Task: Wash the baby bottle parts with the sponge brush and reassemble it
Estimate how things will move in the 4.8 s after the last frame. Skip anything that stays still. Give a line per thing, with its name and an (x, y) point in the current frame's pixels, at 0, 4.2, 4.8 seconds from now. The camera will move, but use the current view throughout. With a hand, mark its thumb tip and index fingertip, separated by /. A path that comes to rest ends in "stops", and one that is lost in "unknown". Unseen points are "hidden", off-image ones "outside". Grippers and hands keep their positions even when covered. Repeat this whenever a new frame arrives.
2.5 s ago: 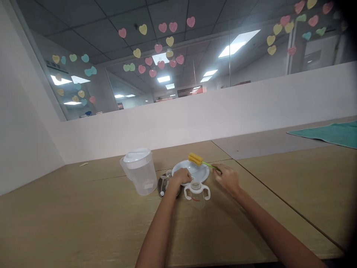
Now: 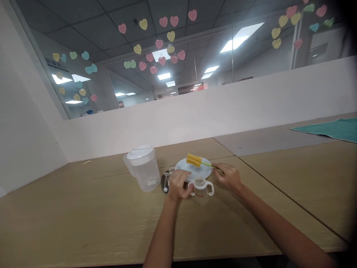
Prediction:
yellow sponge brush with green handle: (204, 164) (211, 161) (208, 159)
clear baby bottle with white handles: (201, 191) (201, 191) (211, 190)
left hand: (192, 182)/(191, 173) (191, 160)/(181, 129) (219, 197)/(207, 172)

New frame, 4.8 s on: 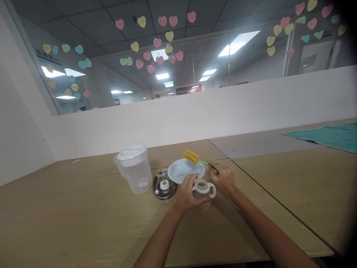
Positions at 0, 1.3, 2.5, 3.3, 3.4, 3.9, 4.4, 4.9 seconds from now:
yellow sponge brush with green handle: (201, 162) (184, 179) (173, 189) (211, 160) (209, 171) (206, 181) (206, 183) (202, 187)
clear baby bottle with white handles: (203, 194) (167, 178) (178, 180) (163, 174) (162, 173) (199, 192) (195, 194) (193, 196)
left hand: (211, 201)/(200, 175) (174, 174)/(173, 165) (185, 180)/(193, 174) (170, 171)/(161, 163) (171, 171)/(159, 164) (207, 198)/(196, 177) (201, 199)/(195, 178) (164, 176)/(163, 180)
right hand: (212, 167)/(208, 164) (208, 176)/(204, 172) (206, 181)/(200, 177) (222, 165)/(220, 166) (219, 171)/(218, 173) (205, 182)/(207, 181) (207, 181)/(211, 186) (211, 176)/(210, 179)

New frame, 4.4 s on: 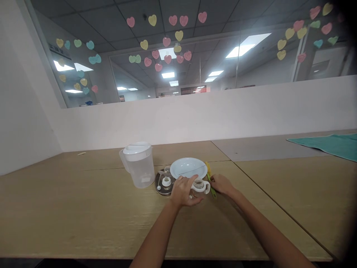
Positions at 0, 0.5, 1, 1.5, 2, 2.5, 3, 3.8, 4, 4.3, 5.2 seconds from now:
clear nipple with weighted straw: (160, 179) (160, 173) (160, 168) (160, 163) (175, 160) (183, 168) (178, 175) (177, 172) stops
thin wire straw brush: (189, 170) (189, 170) (189, 170) (189, 170) (191, 169) (192, 170) (197, 164) (186, 165) (187, 155) (180, 167) (179, 167)
left hand: (202, 197)/(197, 176) (166, 173)/(165, 177) (169, 174)/(164, 179) (164, 168)/(162, 164) (181, 171)/(177, 161) (186, 180)/(185, 168) (182, 173)/(182, 172) stops
right hand: (209, 180)/(212, 185) (212, 176)/(211, 179) (214, 172)/(210, 170) (204, 164)/(203, 164) (204, 163)/(201, 164) (203, 162)/(201, 163) (195, 151)/(194, 148) (190, 154)/(188, 160) (198, 143)/(194, 153) (185, 152)/(188, 165) (179, 158)/(183, 168)

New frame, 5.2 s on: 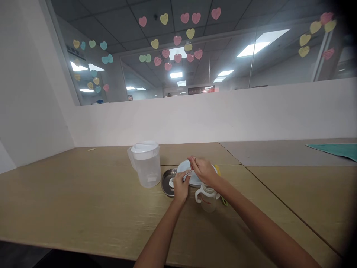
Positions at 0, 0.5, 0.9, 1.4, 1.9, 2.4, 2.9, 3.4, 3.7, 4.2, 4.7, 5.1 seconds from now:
thin wire straw brush: (191, 168) hidden hidden hidden hidden (191, 168) (194, 165) (194, 161) (203, 149) (199, 164) hidden hidden
right hand: (189, 158)/(192, 169) (187, 165)/(192, 176) (187, 167)/(196, 179) (186, 166)/(194, 178) (189, 170)/(192, 171) (190, 165)/(189, 170) (194, 156)/(192, 161) (201, 149)/(197, 150) (220, 138)/(216, 136) (209, 160)/(210, 162) (193, 174)/(189, 173) (194, 173)/(191, 172)

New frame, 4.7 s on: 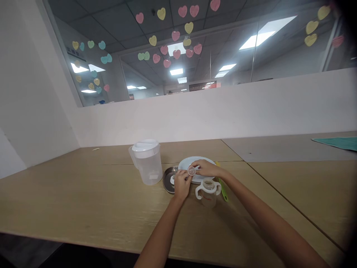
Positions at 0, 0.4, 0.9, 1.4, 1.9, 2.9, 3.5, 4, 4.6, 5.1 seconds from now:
white screw collar ring: (172, 179) (172, 179) (173, 178) (174, 176) (175, 175) (195, 170) (193, 169) (205, 158) (207, 165) (202, 178)
clear nipple with weighted straw: (192, 171) (194, 167) (197, 175) (198, 161) (197, 162) (197, 170) (195, 170) (202, 162) (206, 165) (201, 174)
left hand: (192, 173)/(194, 176) (190, 171)/(191, 172) (182, 168)/(182, 171) (174, 173)/(176, 169) (175, 175)/(178, 173) (190, 175)/(191, 170) (185, 173)/(187, 173) (196, 176)/(194, 169) (210, 194)/(202, 169) (208, 193)/(199, 168)
right hand: (193, 172)/(190, 170) (194, 170)/(191, 169) (200, 174)/(199, 174) (199, 163)/(198, 162) (197, 165)/(196, 166) (194, 178)/(187, 162) (192, 173)/(194, 166) (205, 165)/(199, 159) (205, 168)/(201, 162) (200, 176)/(197, 176)

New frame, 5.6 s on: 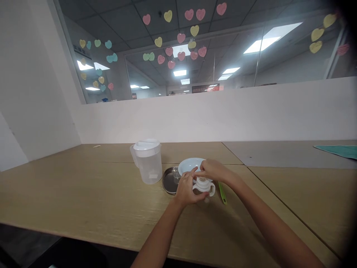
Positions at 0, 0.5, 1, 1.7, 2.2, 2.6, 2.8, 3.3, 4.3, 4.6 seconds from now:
clear dome bottle cap: (176, 175) (176, 175) (176, 175) (176, 175) (176, 175) (176, 173) (176, 173) (177, 165) (202, 177) (202, 178)
left hand: (207, 194)/(200, 171) (208, 194)/(202, 178) (208, 194)/(199, 169) (209, 193)/(200, 169) (176, 170)/(176, 164) (179, 178)/(178, 170) (178, 178)/(177, 173) (180, 171)/(175, 164) (209, 193)/(195, 166) (210, 194)/(196, 167)
right hand: (193, 175)/(208, 177) (199, 171)/(197, 172) (201, 174)/(195, 171) (201, 185)/(195, 174) (199, 188)/(195, 173) (198, 188)/(195, 174) (198, 188)/(196, 174) (193, 182)/(192, 166) (206, 185)/(197, 175) (207, 187)/(196, 175)

